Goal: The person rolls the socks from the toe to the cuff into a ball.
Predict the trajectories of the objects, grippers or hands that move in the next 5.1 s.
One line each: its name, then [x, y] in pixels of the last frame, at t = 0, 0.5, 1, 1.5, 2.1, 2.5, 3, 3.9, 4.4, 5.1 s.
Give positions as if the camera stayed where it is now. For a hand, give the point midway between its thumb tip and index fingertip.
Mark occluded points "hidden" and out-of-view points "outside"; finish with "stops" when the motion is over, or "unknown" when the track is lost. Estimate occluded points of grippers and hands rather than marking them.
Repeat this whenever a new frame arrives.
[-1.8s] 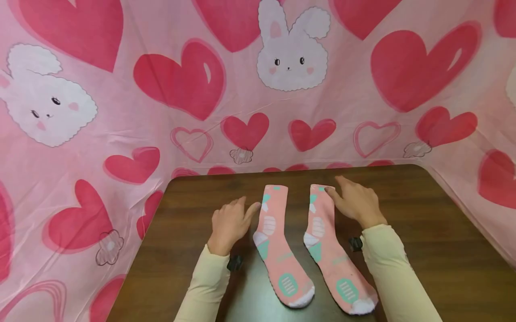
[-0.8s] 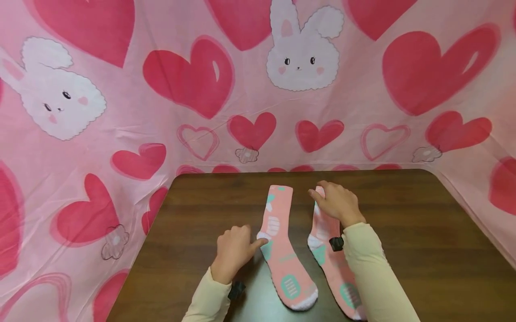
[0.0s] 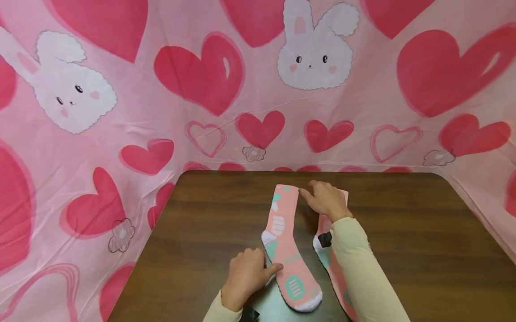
pink sock with mint and white pattern: [284, 248] [284, 248] [284, 248] [284, 247] [282, 246] [282, 247] [286, 244] [318, 245] [332, 246] [340, 244]
left hand: [272, 273] [277, 290] [284, 304] [286, 306] [284, 299] [287, 295] [294, 292] [327, 302] [343, 304] [352, 304]
right hand: [306, 189] [300, 191] [302, 194] [296, 195] [294, 195] [294, 188] [296, 180] [323, 176] [336, 177] [348, 177]

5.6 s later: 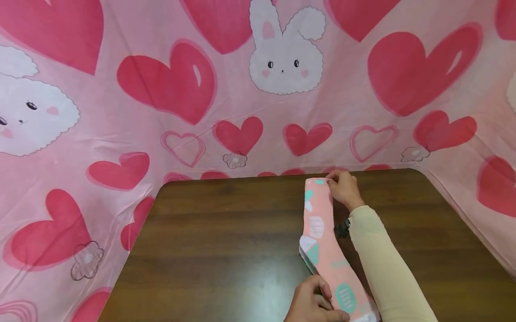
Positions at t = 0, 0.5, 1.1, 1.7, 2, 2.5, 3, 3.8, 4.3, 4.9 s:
left hand: [340, 310] [338, 310] [337, 306] [337, 312] [340, 311] [347, 318] [356, 314] outside stops
right hand: [329, 180] [331, 186] [328, 188] [328, 192] [328, 193] [329, 190] [344, 196] [368, 271] [369, 303] [374, 312]

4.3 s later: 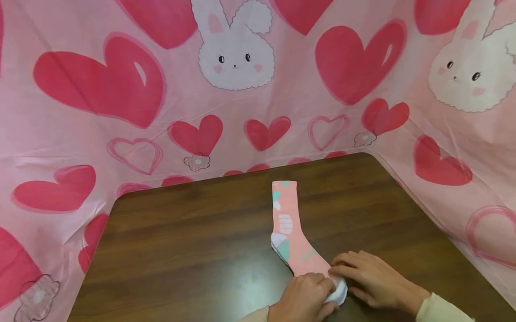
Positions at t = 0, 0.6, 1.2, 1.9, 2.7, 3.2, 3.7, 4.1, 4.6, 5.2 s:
pink sock with mint and white pattern: hidden hidden hidden hidden hidden hidden hidden hidden [318, 278] [310, 270]
left hand: [337, 305] [337, 308] [330, 297] [325, 289] [321, 292] [321, 306] [321, 303] [315, 291] [309, 288] [306, 275]
right hand: [337, 284] [342, 292] [336, 290] [326, 284] [321, 276] [329, 292] [328, 289] [326, 289] [324, 281] [312, 264]

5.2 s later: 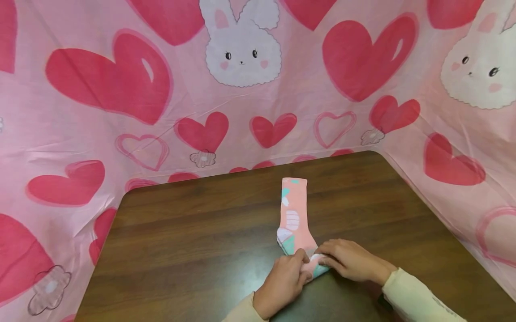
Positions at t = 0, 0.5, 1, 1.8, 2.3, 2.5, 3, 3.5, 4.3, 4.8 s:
pink sock with mint and white pattern: [315, 267] [315, 266] [314, 268] [315, 263] [315, 261] [312, 260] [305, 257] stops
left hand: [311, 272] [309, 268] [310, 273] [307, 273] [304, 271] [302, 270] [301, 260] [296, 252] [302, 255] [298, 262]
right hand: [317, 262] [317, 255] [317, 262] [319, 273] [315, 268] [313, 266] [308, 260] [302, 251] [308, 258] [310, 266]

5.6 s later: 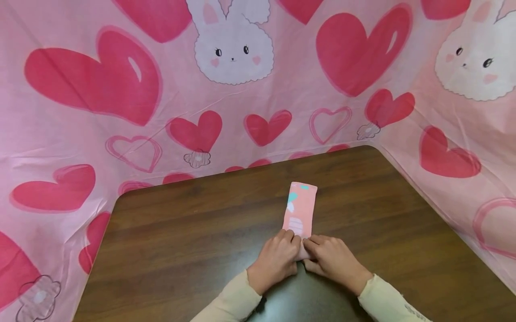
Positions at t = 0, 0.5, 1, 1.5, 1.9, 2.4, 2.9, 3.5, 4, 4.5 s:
pink sock with mint and white pattern: [303, 252] [302, 249] [301, 244] [299, 243] [298, 244] [293, 246] [295, 246] stops
left hand: [292, 256] [294, 257] [294, 249] [290, 243] [288, 241] [293, 237] [294, 252] [292, 244] [291, 251] [292, 252]
right hand: [309, 259] [306, 251] [306, 247] [305, 242] [307, 238] [304, 243] [305, 253] [304, 246] [304, 248] [304, 250]

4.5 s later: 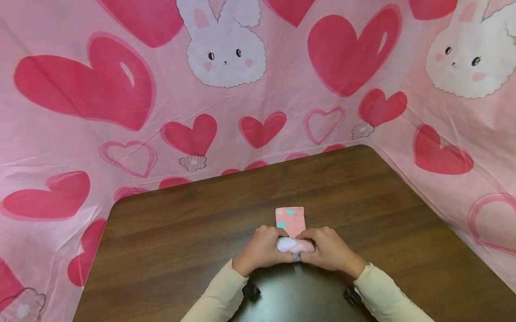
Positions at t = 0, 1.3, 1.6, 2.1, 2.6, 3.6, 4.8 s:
left hand: [290, 253] [289, 239] [290, 241] [290, 248] [290, 251] [286, 245] [288, 249]

